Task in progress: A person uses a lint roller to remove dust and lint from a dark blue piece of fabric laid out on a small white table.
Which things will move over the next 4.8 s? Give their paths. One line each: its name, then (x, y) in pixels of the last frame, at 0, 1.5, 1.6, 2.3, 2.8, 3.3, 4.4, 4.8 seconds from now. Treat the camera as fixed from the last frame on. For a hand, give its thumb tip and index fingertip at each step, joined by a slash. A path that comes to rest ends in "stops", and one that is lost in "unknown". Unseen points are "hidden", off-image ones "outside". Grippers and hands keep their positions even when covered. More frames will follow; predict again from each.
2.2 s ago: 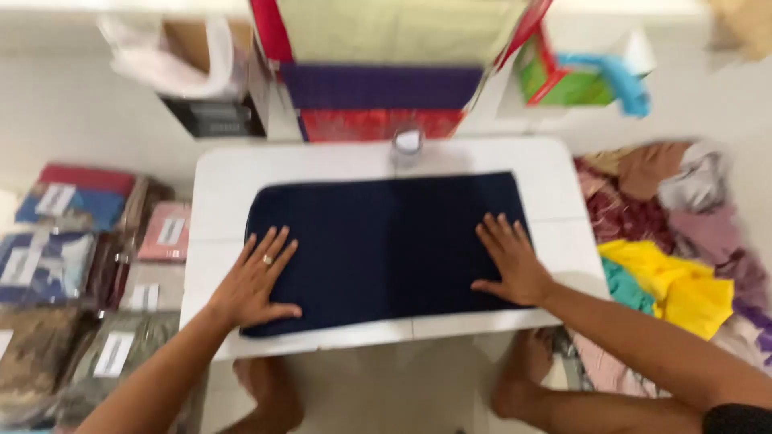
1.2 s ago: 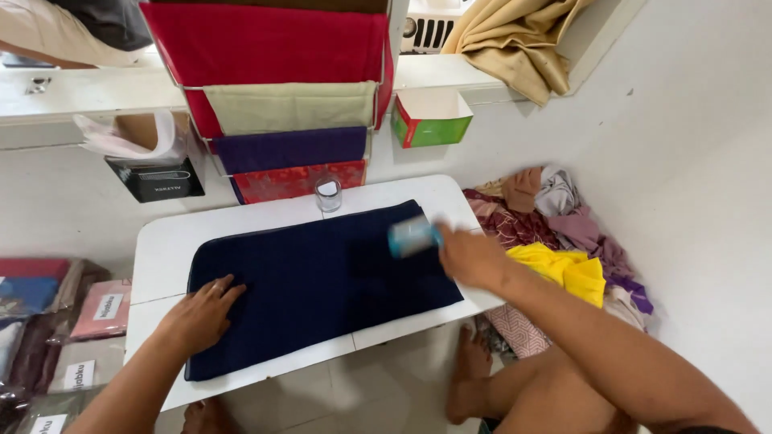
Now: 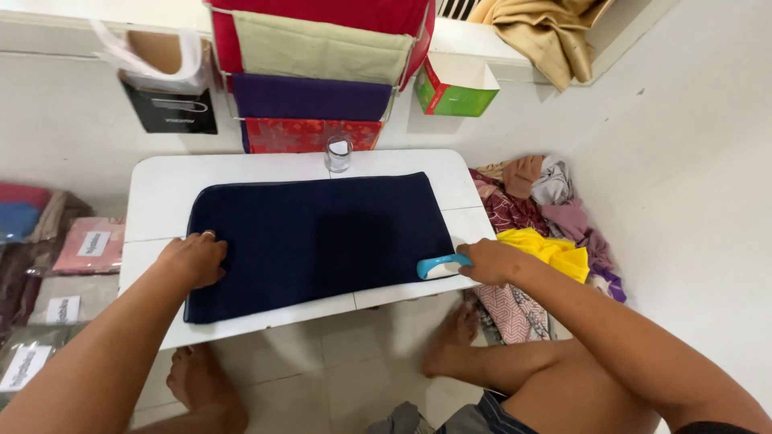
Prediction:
blue lint roller: (444, 265) (332, 264) (285, 277) (254, 279) (334, 215) (214, 220) (270, 209) (365, 203)
left hand: (223, 269)/(223, 254) (173, 283)/(177, 267) (172, 286)/(180, 269) (175, 281)/(188, 263) (190, 302)/(200, 285) (192, 308)/(199, 285) (201, 253)/(205, 244) (221, 278)/(227, 228)
right hand: (461, 267)/(460, 254) (352, 260)/(338, 251) (303, 273)/(290, 264) (273, 273)/(252, 264) (347, 211)/(335, 201) (224, 211)/(210, 201) (290, 202)/(276, 190) (385, 194)/(370, 186)

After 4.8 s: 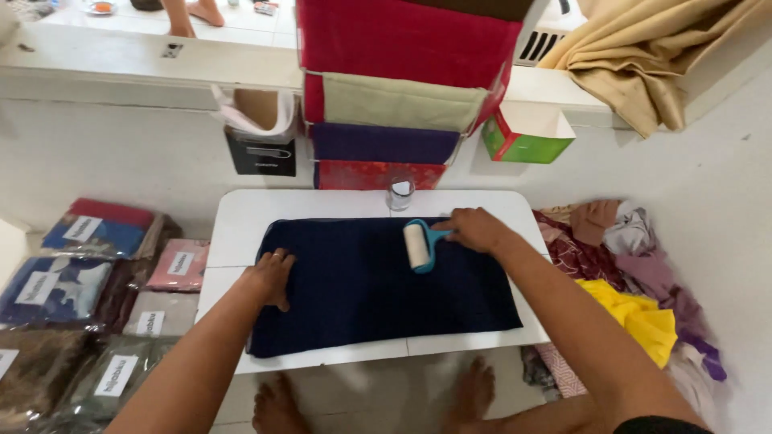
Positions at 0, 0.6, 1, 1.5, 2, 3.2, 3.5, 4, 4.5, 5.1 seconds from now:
blue lint roller: (425, 242) (475, 239) (485, 264) (476, 255) (476, 258) (488, 284) (489, 290) (441, 298) (479, 293) (271, 328)
left hand: (285, 308)/(294, 259) (291, 274)/(284, 248) (288, 270)/(290, 243) (285, 274)/(286, 242) (285, 269)/(291, 245) (276, 337)/(285, 283) (277, 335)/(286, 284) (267, 345)/(283, 284) (267, 304)/(262, 272) (259, 283)/(272, 263)
right hand: (448, 237)/(432, 228) (499, 233)/(486, 225) (506, 256)/(502, 244) (495, 247)/(498, 252) (499, 253)/(503, 256) (511, 287)/(509, 274) (507, 283)/(502, 276) (469, 303)/(450, 290) (509, 296)/(489, 282) (294, 333)/(281, 327)

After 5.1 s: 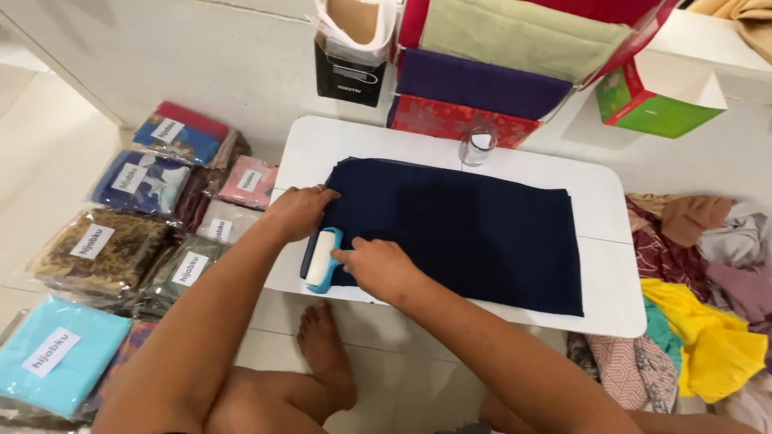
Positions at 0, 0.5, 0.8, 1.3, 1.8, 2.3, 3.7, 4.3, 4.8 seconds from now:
blue lint roller: (327, 258) (344, 261) (428, 234) (584, 254) (401, 213) (391, 184) (582, 215) (582, 216) (560, 233)
left hand: (318, 213)/(333, 195) (324, 219)/(340, 212) (332, 243)/(343, 219) (331, 244)/(337, 220) (317, 210)/(329, 199) (313, 215)/(330, 188) (359, 210)/(366, 178) (347, 184)/(355, 166) (346, 186)/(350, 166)
right hand: (347, 267)/(335, 259) (369, 267)/(356, 256) (451, 241)/(439, 226) (609, 258)/(591, 241) (421, 218)/(413, 208) (416, 188)/(400, 175) (615, 220)/(596, 202) (612, 223)/(593, 208) (584, 239)/(586, 237)

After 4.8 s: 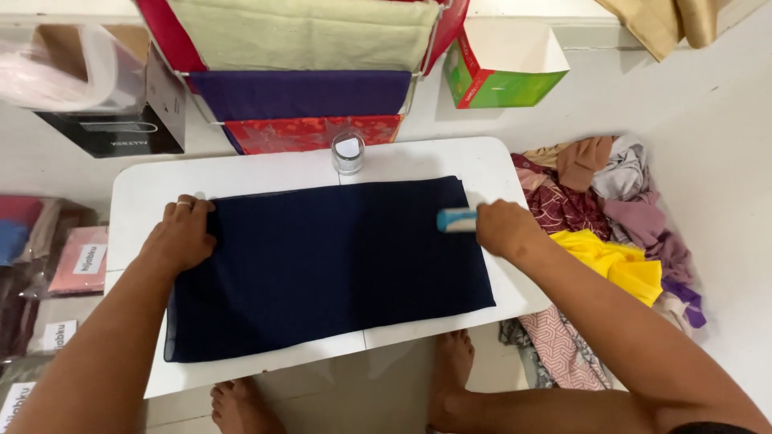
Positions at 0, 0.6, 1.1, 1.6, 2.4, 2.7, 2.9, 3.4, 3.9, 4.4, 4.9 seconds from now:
blue lint roller: (458, 221) (469, 273) (468, 236) (422, 245) (420, 310) (382, 218) (375, 184) (392, 334) (342, 195) (359, 337) (295, 222)
left hand: (209, 236)/(209, 209) (206, 241)/(210, 207) (212, 247)/(217, 210) (217, 268)/(220, 229) (214, 270)/(218, 224) (214, 273)/(218, 224) (213, 272)/(216, 223) (214, 273)/(218, 226) (209, 273)/(216, 228) (212, 271)/(219, 227) (216, 273)/(218, 225)
right hand: (480, 222)/(484, 218) (498, 260)/(503, 273) (482, 255)/(481, 236) (427, 269)/(432, 250) (428, 341)/(431, 307) (386, 241)/(393, 226) (377, 206)/(385, 183) (400, 370)/(405, 334) (344, 217)/(354, 196) (367, 376)/(372, 341) (296, 248)/(308, 224)

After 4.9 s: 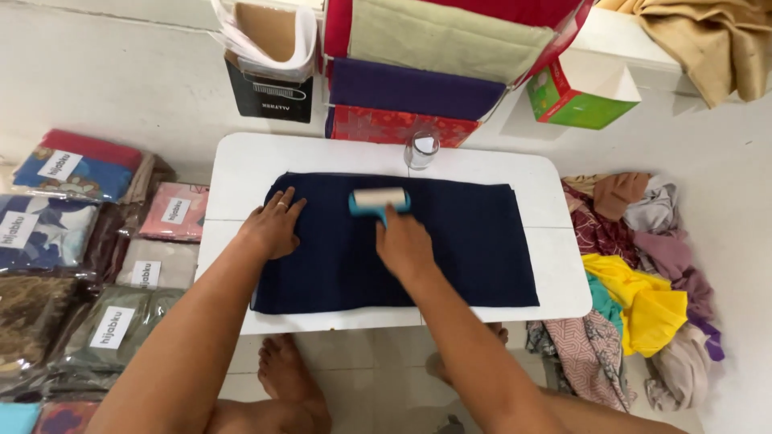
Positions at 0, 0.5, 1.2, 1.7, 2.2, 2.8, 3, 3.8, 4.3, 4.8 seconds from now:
blue lint roller: (380, 203) (394, 280) (357, 178) (369, 309) (327, 179) (326, 297) (300, 269) (302, 305) (552, 165) (642, 47)
left hand: (296, 240)/(302, 198) (317, 234)/(315, 200) (311, 228)/(302, 193) (282, 216)/(286, 204) (259, 212)/(264, 195) (252, 215)/(260, 189) (244, 207)/(250, 185) (267, 200)/(256, 183) (267, 231)/(271, 186) (277, 212)/(281, 164)
right hand: (379, 225)/(389, 206) (393, 318)/(401, 282) (356, 199)/(365, 180) (375, 342)/(377, 313) (323, 201)/(334, 182) (330, 333)/(337, 297) (299, 303)/(310, 274) (304, 351)/(310, 314) (568, 187)/(580, 166) (668, 64)/(679, 54)

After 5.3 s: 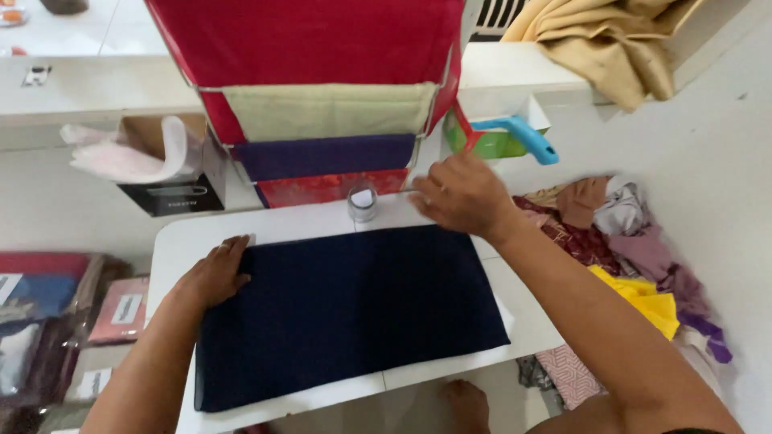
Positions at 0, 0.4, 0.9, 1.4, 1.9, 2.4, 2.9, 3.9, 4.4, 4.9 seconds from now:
blue lint roller: (511, 129) (511, 129) (511, 129) (511, 129) (511, 129) (511, 129) (511, 129) (511, 129) (502, 115) (502, 139)
dark blue folded fabric: (350, 313) (350, 313) (356, 313) (346, 249) (355, 328) (353, 320) stops
left hand: (249, 273)/(247, 237) (243, 282)/(245, 249) (226, 287)/(224, 277) (146, 289)/(155, 268) (219, 429)/(221, 401) (276, 323)/(268, 276) (270, 325)/(253, 273) (247, 409)/(247, 321) (239, 294)/(230, 250) (263, 338)/(247, 302)
right hand: (412, 192)/(418, 181) (422, 243)/(425, 222) (458, 251)/(455, 238) (515, 216)/(497, 201) (487, 368)/(480, 343) (419, 291)/(420, 245) (429, 282)/(431, 234) (445, 355)/(429, 289) (483, 127)/(542, 91) (543, 189)/(542, 150)

